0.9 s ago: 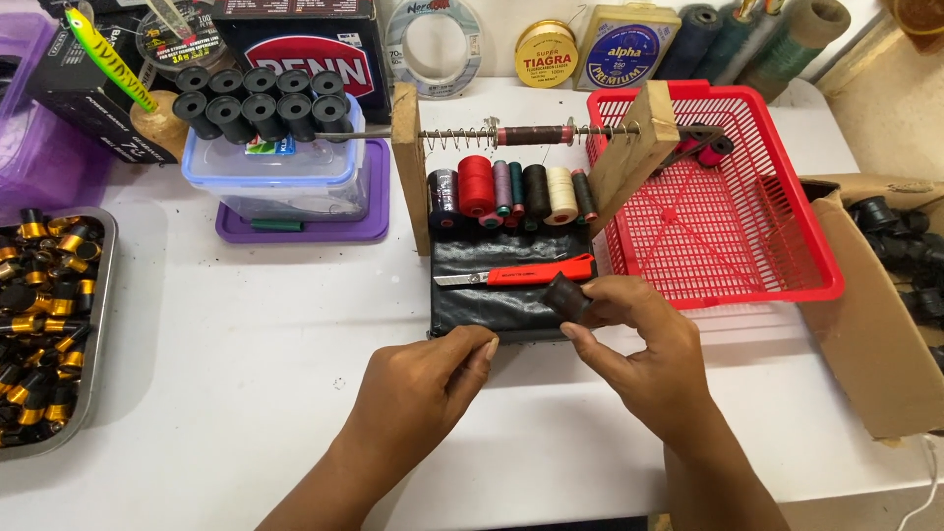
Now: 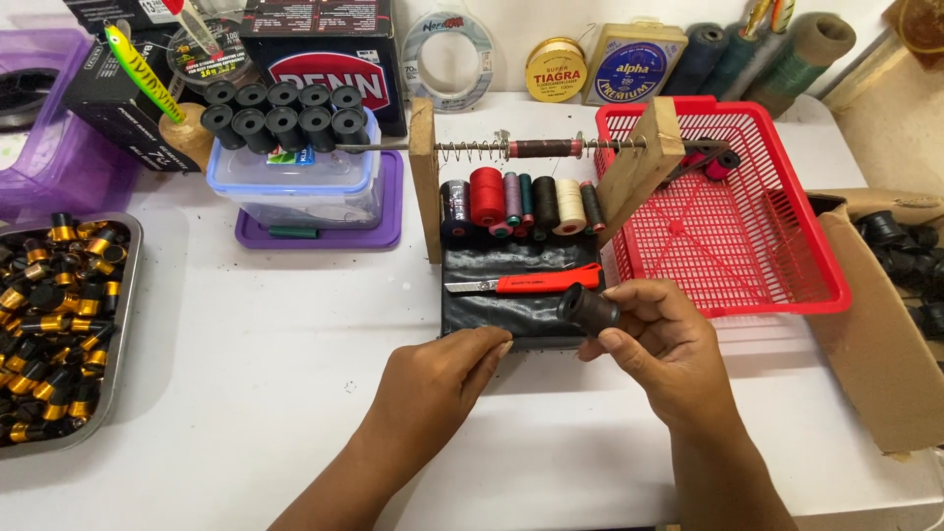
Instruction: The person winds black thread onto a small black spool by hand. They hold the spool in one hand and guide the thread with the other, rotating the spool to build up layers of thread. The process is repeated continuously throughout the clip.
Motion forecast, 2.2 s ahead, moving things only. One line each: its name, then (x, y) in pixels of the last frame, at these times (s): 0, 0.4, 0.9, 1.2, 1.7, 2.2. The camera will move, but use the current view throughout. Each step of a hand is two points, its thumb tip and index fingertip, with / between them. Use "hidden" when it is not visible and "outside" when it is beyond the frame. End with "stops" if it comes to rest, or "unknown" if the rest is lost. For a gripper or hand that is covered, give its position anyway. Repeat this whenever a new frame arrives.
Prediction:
small black spool: (590, 310) (583, 366) (541, 362) (551, 337) (572, 317) (561, 333)
left hand: (500, 348)/(507, 341) (495, 341)/(503, 322) (480, 336)/(479, 318) (489, 353)/(499, 354) (507, 365)/(517, 367) (513, 360)/(520, 365)
right hand: (606, 339)/(612, 301) (617, 383)/(602, 344) (557, 391)/(556, 350) (561, 370)/(570, 328) (575, 349)/(595, 307) (587, 338)/(577, 323)

